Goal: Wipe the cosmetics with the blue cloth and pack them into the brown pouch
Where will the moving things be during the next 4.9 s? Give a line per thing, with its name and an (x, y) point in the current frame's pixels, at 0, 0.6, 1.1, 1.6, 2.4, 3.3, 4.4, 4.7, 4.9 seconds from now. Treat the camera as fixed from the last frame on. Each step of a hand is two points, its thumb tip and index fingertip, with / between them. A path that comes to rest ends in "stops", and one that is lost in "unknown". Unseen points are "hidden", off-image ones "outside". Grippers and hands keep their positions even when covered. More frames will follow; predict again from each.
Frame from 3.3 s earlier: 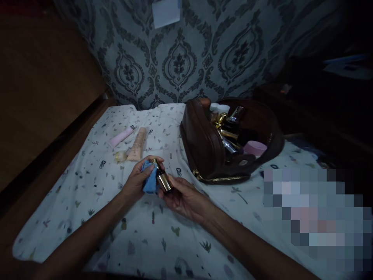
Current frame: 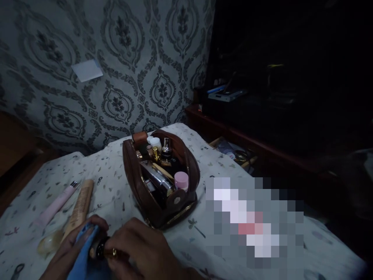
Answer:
blue cloth: hidden (109, 234) (127, 217) (127, 218) (129, 220) (125, 235) (36, 261) (93, 248) (82, 247)
dark bottle with gold cap: (104, 250) (131, 210) (160, 149) (161, 156) (162, 155) hidden hidden hidden hidden
small pale yellow bottle: (50, 244) (50, 244) (50, 244) (50, 244) (50, 244) (50, 244) (57, 235) (108, 237) (111, 232)
right hand: (102, 266)/(96, 256) (140, 206)/(138, 195) (163, 141)/(160, 138) (162, 150)/(160, 150) (166, 155)/(164, 157) (136, 144)/(134, 147) (78, 269)/(79, 262) (90, 252)/(99, 242) (103, 238)/(108, 228)

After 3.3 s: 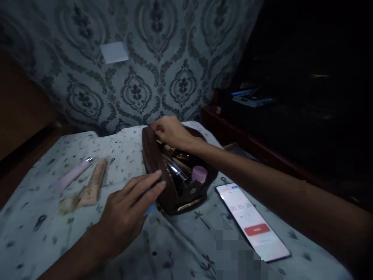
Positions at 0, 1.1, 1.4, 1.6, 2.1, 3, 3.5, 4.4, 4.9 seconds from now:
blue cloth: (150, 208) (63, 215) (114, 214) (106, 211) (114, 217) (109, 219) (107, 209) (110, 218) (111, 220)
small pale yellow bottle: (69, 204) (75, 200) (123, 212) (126, 207) (126, 211) (122, 207) (123, 209) (123, 213) (122, 215)
left hand: (143, 198)/(166, 184) (76, 210)/(80, 193) (118, 220)/(122, 200) (116, 203)/(119, 187) (125, 218)/(129, 198) (121, 214)/(122, 202) (114, 210)/(115, 190) (120, 212)/(123, 199) (119, 212)/(124, 200)
right hand: (160, 131)/(156, 134) (100, 228)/(100, 223) (114, 216)/(118, 211) (127, 207)/(127, 201) (130, 207)/(127, 202) (123, 215)/(125, 199) (125, 211)/(125, 199) (125, 209)/(126, 203) (123, 212)/(125, 210)

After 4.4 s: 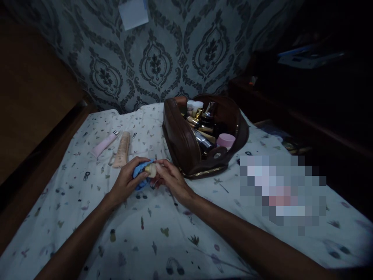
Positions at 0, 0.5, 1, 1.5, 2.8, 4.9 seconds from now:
blue cloth: (141, 174) (141, 175) (143, 175) (142, 175) (143, 172) (184, 144)
small pale yellow bottle: (152, 170) (151, 171) (151, 174) (151, 174) (151, 169) (234, 101)
left hand: (149, 170)/(150, 162) (148, 170)/(151, 163) (148, 172)/(152, 163) (148, 170)/(153, 164) (152, 176)/(154, 160) (186, 149)/(197, 136)
right hand: (154, 166)/(152, 165) (152, 168)/(152, 170) (153, 168)/(150, 176) (151, 172)/(149, 172) (153, 169)/(155, 165) (227, 108)/(228, 93)

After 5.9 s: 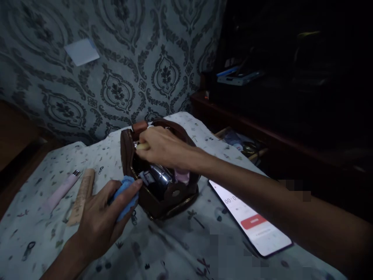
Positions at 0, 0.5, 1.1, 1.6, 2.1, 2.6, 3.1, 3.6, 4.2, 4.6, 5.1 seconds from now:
blue cloth: (126, 196) (127, 196) (97, 198) (57, 192) (69, 204) (89, 224) (94, 224) (85, 232) (78, 236) (84, 235) (97, 226)
small pale yellow bottle: (142, 146) hidden hidden (172, 145) stops
pink tube with silver cap: (62, 191) (62, 191) (62, 191) (65, 183) (84, 200) (121, 233) (116, 226) (116, 227) (112, 236) (112, 234) (111, 252)
left hand: (129, 198)/(140, 182) (129, 199)/(140, 181) (96, 197)/(100, 183) (62, 192)/(58, 192) unknown
right hand: (143, 149)/(143, 150) (165, 144)/(163, 145) (125, 158)/(135, 171) (94, 268)/(88, 268) (95, 220)/(99, 204) (102, 233)/(106, 223) (105, 244)/(108, 233) (105, 244)/(112, 228) (100, 240)/(108, 216) (95, 256)/(107, 231) (95, 247)/(105, 232)

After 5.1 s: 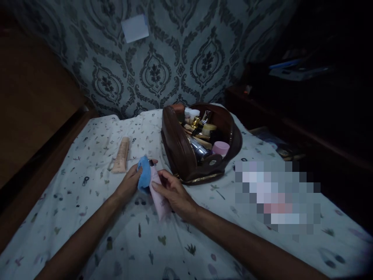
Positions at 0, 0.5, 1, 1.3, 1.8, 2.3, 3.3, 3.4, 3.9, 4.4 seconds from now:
blue cloth: (144, 174) (149, 178) (148, 183) (152, 184) (122, 190) (149, 189) (142, 198) (140, 199) (122, 203) hidden
pink tube with silver cap: (158, 191) (155, 186) (156, 176) (157, 176) (140, 184) (143, 186) (149, 192) (149, 192) (138, 193) (145, 197)
left hand: (150, 164)/(156, 163) (154, 170)/(160, 169) (152, 183)/(156, 169) (156, 187)/(154, 167) (124, 191)/(128, 176) (148, 189)/(150, 179) (145, 199)/(150, 181) (145, 201)/(147, 191) (125, 202)/(122, 198) unknown
right hand: (151, 182)/(151, 179) (150, 181)/(151, 175) (155, 176)/(155, 170) (154, 180)/(156, 174) (152, 183)/(156, 180) (152, 191)/(149, 184) (151, 194)/(147, 186) (149, 195)/(146, 189) (146, 192)/(148, 183) (145, 204)/(145, 193)

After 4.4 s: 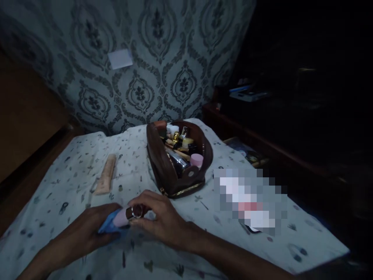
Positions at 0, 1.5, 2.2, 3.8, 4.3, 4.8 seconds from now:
blue cloth: hidden (163, 176) (164, 176) (107, 170) hidden hidden
pink tube with silver cap: (126, 215) (175, 142) (165, 151) (164, 138) stops
beige cosmetic tube: (106, 174) (106, 174) (106, 174) (107, 171) (112, 184) (118, 201)
right hand: (127, 223)/(127, 211) (189, 144)/(198, 141) (181, 165)/(173, 164) (184, 171)/(177, 161) (132, 198)/(134, 177) (136, 211)/(140, 206)

